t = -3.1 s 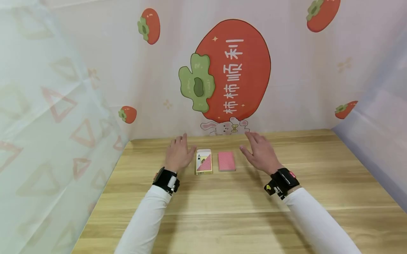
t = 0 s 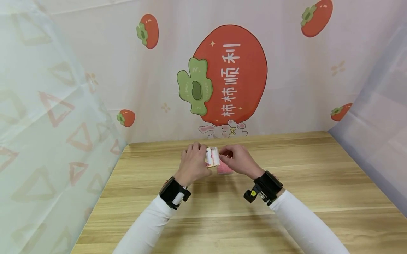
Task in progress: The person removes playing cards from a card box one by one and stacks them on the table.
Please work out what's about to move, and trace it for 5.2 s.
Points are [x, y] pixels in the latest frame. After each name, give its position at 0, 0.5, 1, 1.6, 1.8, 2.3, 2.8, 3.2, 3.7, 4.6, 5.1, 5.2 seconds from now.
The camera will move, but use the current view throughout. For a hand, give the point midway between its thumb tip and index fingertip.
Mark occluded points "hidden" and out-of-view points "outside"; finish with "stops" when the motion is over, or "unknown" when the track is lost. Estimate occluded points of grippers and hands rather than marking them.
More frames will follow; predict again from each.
right hand: [216, 157] [213, 160] [216, 163] [215, 164] [215, 164] [215, 163] [215, 162] [216, 164] [221, 162] [223, 157] [216, 170] [216, 170]

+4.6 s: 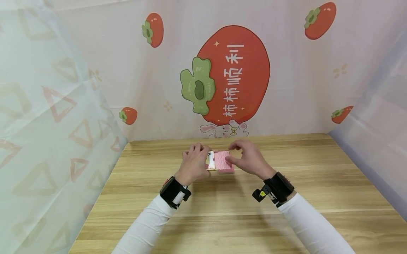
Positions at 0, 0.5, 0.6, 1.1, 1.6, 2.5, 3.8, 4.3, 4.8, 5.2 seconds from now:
playing card box: [209, 161] [210, 161] [211, 161] [210, 162] [209, 162] [202, 162] [197, 158] stops
pink-backed playing card: [222, 160] [223, 162] [224, 163] [223, 163] [222, 163] [230, 156] [224, 157] stops
left hand: [207, 163] [207, 164] [208, 164] [207, 165] [207, 165] [195, 165] [192, 161] stops
right hand: [224, 157] [218, 169] [218, 169] [216, 169] [220, 169] [230, 161] [220, 160] [219, 162] stops

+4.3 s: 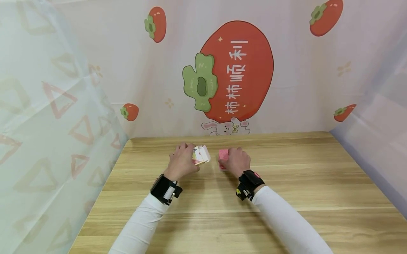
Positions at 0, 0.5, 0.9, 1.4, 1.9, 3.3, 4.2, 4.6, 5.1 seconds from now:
left hand: [194, 159] [194, 159] [194, 160] [194, 160] [194, 160] [193, 160] [198, 161] [201, 161] [202, 164]
right hand: [221, 160] [222, 160] [221, 161] [222, 160] [221, 163] [221, 163] [205, 159] [207, 163] [209, 166]

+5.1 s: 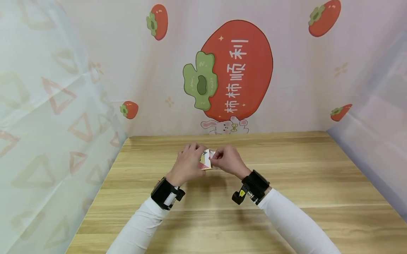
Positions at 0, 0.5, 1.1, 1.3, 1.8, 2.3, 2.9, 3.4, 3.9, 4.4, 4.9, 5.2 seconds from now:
right hand: [209, 164] [211, 161] [214, 161] [213, 161] [215, 160] [215, 160] [216, 160] [218, 159] [221, 156] [210, 165] [211, 168] [211, 168]

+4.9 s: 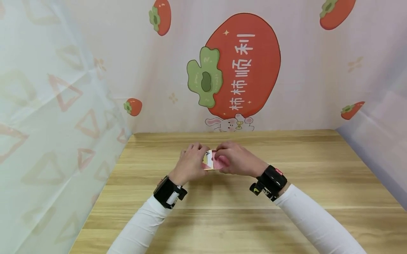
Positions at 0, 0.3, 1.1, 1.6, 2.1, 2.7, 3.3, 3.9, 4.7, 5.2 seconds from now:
playing card box: [207, 160] [207, 160] [206, 160] [205, 161] [206, 160] [203, 160] [199, 159] stops
pink-backed playing card: [220, 162] [221, 162] [221, 162] [219, 162] [219, 162] [215, 161] [222, 150] [228, 148] [227, 152] [225, 153]
left hand: [205, 162] [206, 163] [205, 162] [205, 163] [204, 163] [202, 163] [194, 162] stops
right hand: [214, 167] [215, 167] [213, 167] [213, 167] [212, 167] [216, 167] [222, 159] [225, 153] [225, 158] [224, 157]

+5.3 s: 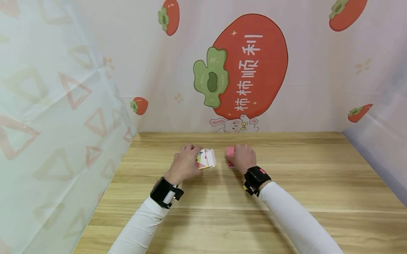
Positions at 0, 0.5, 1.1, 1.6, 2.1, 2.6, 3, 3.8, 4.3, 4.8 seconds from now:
playing card box: [204, 159] [204, 159] [203, 159] [203, 159] [203, 159] [203, 160] [206, 159] [210, 165] [212, 166] [214, 163]
left hand: [199, 162] [199, 162] [198, 162] [198, 162] [197, 162] [198, 162] [200, 162] [208, 167] [210, 169] [214, 166]
right hand: [228, 157] [228, 158] [227, 159] [227, 160] [227, 160] [228, 160] [231, 158] [214, 164] [216, 168] [218, 165]

